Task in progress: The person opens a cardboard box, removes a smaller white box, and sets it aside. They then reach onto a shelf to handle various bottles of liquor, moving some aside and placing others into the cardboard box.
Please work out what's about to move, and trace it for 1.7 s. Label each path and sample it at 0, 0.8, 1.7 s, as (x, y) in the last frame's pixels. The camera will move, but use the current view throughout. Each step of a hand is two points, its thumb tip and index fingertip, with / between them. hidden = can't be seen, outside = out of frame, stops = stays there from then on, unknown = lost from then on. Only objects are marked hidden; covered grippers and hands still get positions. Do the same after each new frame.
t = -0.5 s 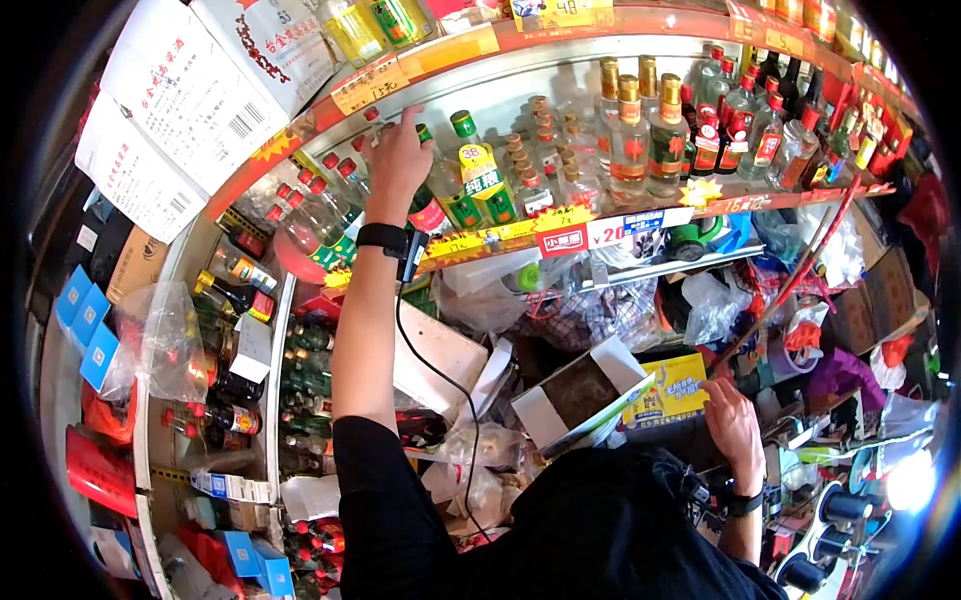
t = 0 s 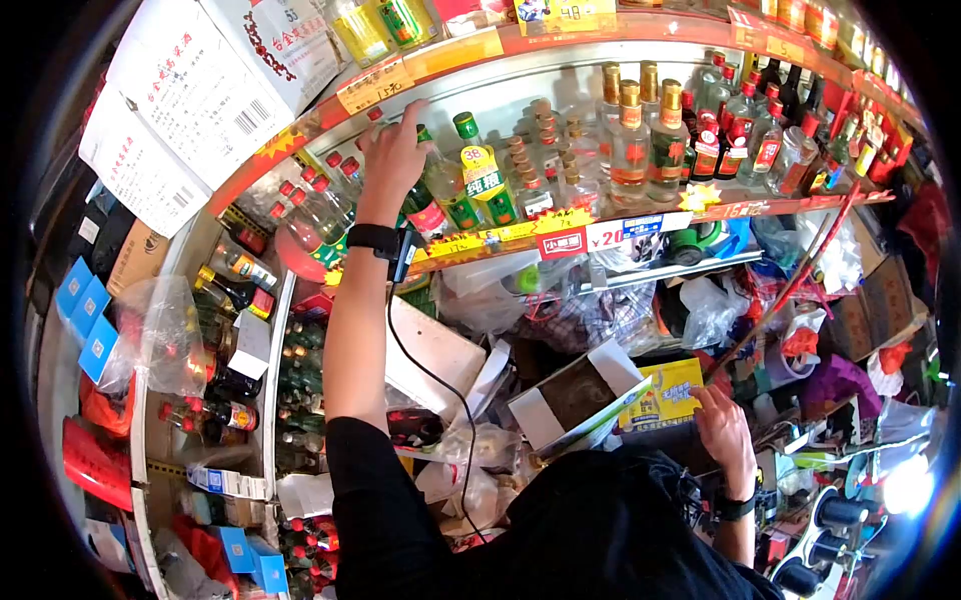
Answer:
left hand: (430, 146)/(424, 102) (431, 151)/(429, 100) (397, 283)/(393, 276)
right hand: (701, 413)/(696, 392) (698, 409)/(691, 389) (643, 404)/(634, 396)

